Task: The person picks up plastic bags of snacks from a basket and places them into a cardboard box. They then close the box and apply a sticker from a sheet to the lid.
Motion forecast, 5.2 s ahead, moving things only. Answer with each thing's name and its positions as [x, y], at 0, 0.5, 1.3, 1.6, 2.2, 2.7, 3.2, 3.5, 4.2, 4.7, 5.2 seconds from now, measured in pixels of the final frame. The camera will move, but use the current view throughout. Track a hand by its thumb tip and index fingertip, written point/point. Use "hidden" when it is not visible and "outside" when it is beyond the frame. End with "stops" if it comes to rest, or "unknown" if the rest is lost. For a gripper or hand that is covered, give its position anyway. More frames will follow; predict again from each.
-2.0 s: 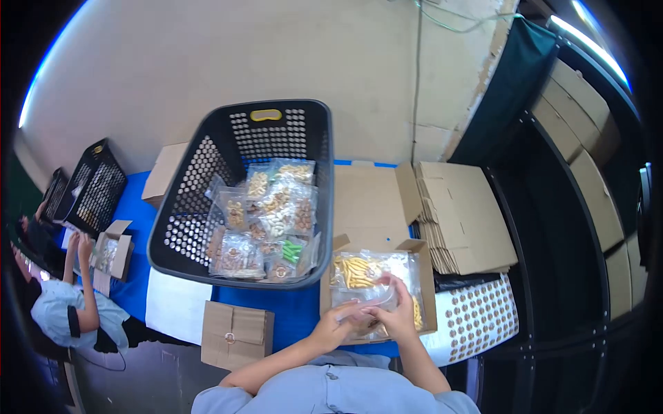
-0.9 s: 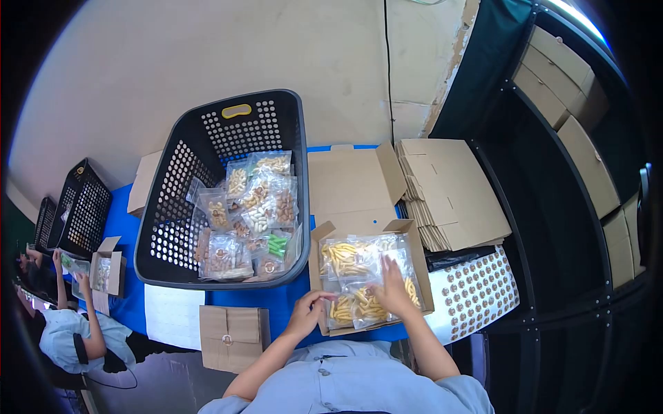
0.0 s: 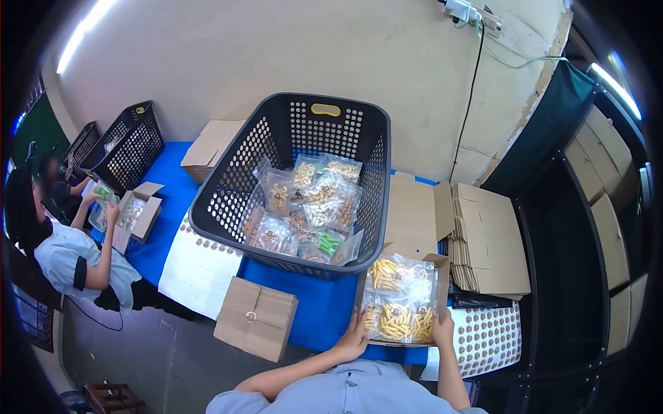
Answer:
cardboard box with hinged lid: [402, 300] [406, 297] [405, 300] [398, 301] [397, 297] [403, 291] [411, 286] [411, 288] [411, 294] [400, 291] [405, 259]
left hand: [368, 337]/[363, 309] [366, 349]/[357, 322] [367, 252]/[364, 248] [366, 246]/[366, 245] [370, 239]/[356, 241] [381, 234]/[377, 236] [385, 230]/[385, 227] [382, 247]/[385, 236] [369, 290]/[367, 277] [376, 318]/[354, 288] [378, 274]/[362, 248]
right hand: [436, 314]/[443, 307] [436, 322]/[449, 305] [451, 270]/[457, 260] [437, 251]/[432, 253] [436, 244]/[439, 245] [455, 247]/[452, 248] [475, 257]/[465, 260] [468, 266]/[468, 264] [473, 300]/[458, 297] [440, 298]/[446, 279] [438, 267]/[447, 252]

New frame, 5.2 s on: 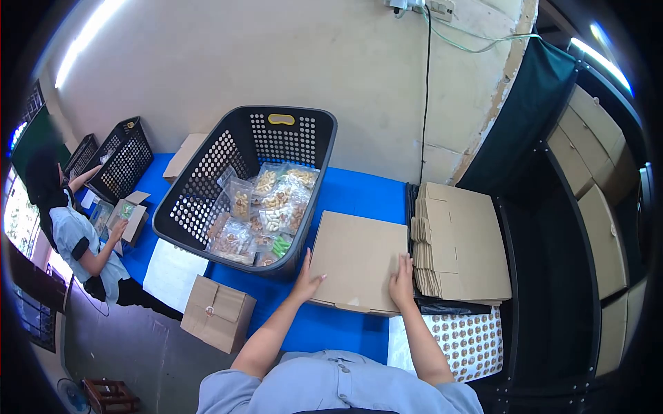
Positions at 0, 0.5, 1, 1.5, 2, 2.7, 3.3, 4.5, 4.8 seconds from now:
round sticker: hidden hidden hidden hidden hidden [425, 334] [429, 339] [365, 318] [364, 322]
left hand: [325, 277]/[309, 251] [317, 272]/[307, 254] [299, 279]/[304, 272] [315, 287]/[307, 274] [316, 288]/[307, 273] unknown
right hand: [391, 272]/[402, 256] [352, 313]/[353, 292] [359, 304]/[363, 279] [354, 306]/[353, 286] [386, 325]/[388, 316] [421, 338]/[425, 334] [426, 343]/[428, 343] [369, 324]/[370, 316] [365, 326]/[369, 324]

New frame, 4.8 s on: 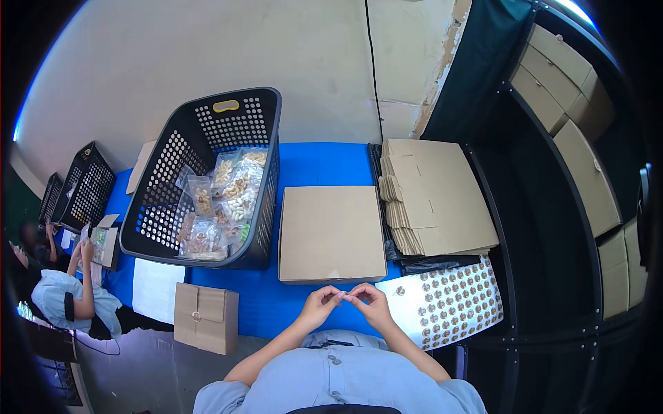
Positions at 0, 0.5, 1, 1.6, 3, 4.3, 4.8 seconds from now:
round sticker: [345, 295] [343, 294] [339, 282] [333, 280] stops
left hand: [343, 297]/[345, 298] [339, 292]/[342, 293] [315, 274]/[314, 261] [332, 267]/[315, 246] [333, 273]/[316, 247] stops
right hand: [348, 299]/[351, 297] [345, 296]/[347, 296] [341, 284]/[340, 287] [337, 280]/[336, 286] stops

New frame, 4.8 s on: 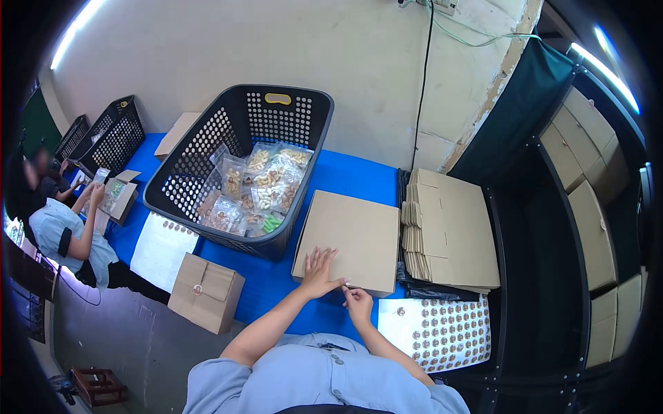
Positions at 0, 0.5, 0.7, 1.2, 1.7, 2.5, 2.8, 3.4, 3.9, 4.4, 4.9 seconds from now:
left hand: [347, 283]/[337, 250] [342, 286]/[338, 253] [340, 285]/[340, 255] [341, 287]/[345, 259] stops

